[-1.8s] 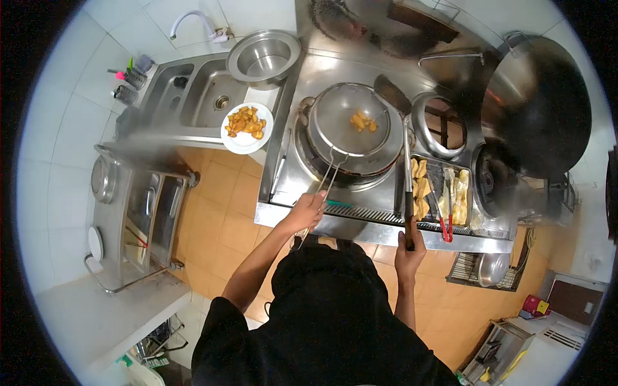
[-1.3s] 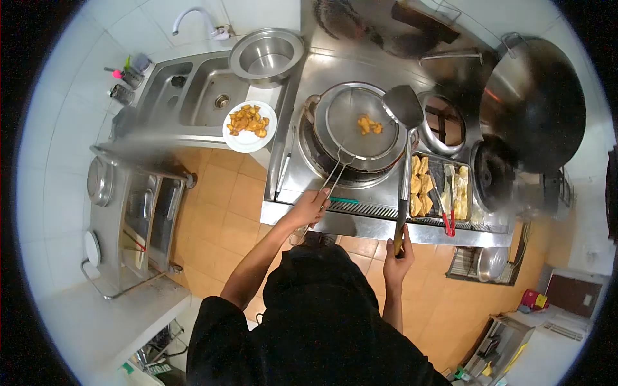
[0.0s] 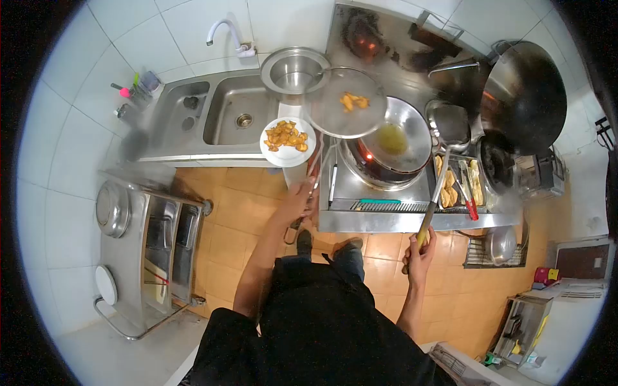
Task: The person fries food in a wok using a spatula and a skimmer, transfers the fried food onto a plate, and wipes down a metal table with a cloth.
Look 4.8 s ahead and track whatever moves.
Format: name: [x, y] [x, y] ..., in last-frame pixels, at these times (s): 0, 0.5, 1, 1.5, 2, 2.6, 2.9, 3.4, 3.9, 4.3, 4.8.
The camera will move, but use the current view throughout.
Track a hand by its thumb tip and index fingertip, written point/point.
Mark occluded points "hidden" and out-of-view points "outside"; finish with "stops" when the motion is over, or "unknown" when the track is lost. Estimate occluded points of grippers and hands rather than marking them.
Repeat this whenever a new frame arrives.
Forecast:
round wire mesh skimmer: [342, 114] [241, 141] [243, 143] [242, 145] [240, 150] [240, 149] [240, 150] [244, 144] [265, 138] stops
metal spatula with wooden handle: [441, 176] [326, 181] [318, 181] [318, 179] [317, 181] [312, 182] [311, 183] [327, 185] [343, 181] [337, 177] [316, 165]
left hand: [313, 176]/[312, 196] [241, 198]/[247, 214] [247, 193]/[253, 207] [247, 191]/[252, 206] [247, 193]/[252, 209] [245, 194]/[251, 209] [244, 195]/[251, 209] [248, 202]/[249, 217] [263, 201]/[262, 209] [261, 202]/[258, 211] [259, 204]/[255, 213]
right hand: [413, 236]/[424, 223] [356, 238]/[358, 218] [354, 234]/[349, 213] [351, 226]/[346, 206] [349, 225]/[345, 206] [343, 225]/[336, 205] [345, 226]/[338, 206] [354, 239]/[353, 219] [356, 236]/[360, 217] [353, 233]/[356, 213] [345, 211]/[341, 193]

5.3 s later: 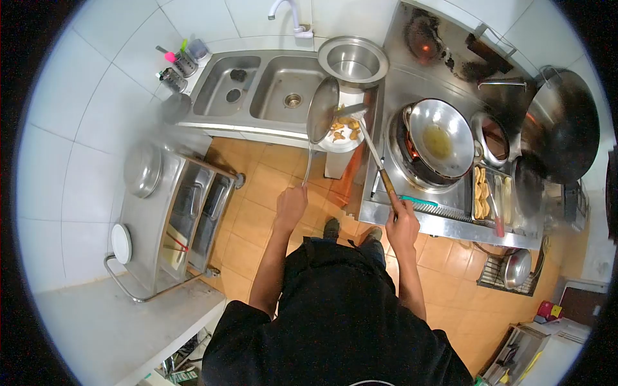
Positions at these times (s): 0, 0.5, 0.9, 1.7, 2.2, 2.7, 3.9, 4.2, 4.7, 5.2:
round wire mesh skimmer: [321, 120] [320, 112] [312, 109] [323, 115] [321, 113] [337, 112] [417, 163] [422, 171] stops
metal spatula with wooden handle: [374, 153] [375, 152] [380, 159] [372, 163] [357, 157] [370, 159] [499, 203] [483, 197] [473, 198] [467, 195]
left hand: [305, 182]/[299, 192] [304, 181]/[298, 194] [302, 180]/[296, 191] [314, 183]/[312, 191] [314, 177]/[311, 187] [325, 178]/[323, 187] [383, 226]/[374, 219] [384, 228]/[376, 220] [378, 225]/[374, 219] [379, 226]/[379, 218]
right hand: [394, 211]/[394, 191] [395, 216]/[396, 197] [392, 216]/[396, 196] [375, 220]/[383, 201] [372, 220]/[377, 201] [379, 221]/[386, 204] [489, 249]/[497, 238] [486, 244]/[491, 233] [483, 240]/[487, 229] [476, 238]/[482, 227]

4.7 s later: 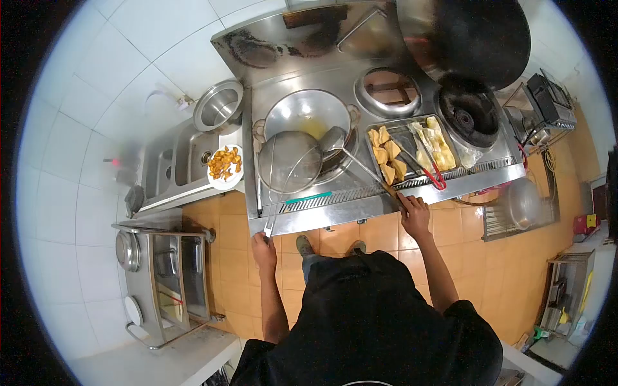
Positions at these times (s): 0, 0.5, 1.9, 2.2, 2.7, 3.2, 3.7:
left hand: [271, 236]/[263, 232] [272, 237]/[266, 230] [328, 243]/[329, 244] [419, 293]/[418, 291] [459, 346]/[459, 343] [470, 379]/[470, 376] outside/[448, 381]
right hand: [404, 206]/[401, 191] [400, 206]/[400, 191] [379, 280]/[384, 280] [446, 336]/[447, 335] outside outside outside

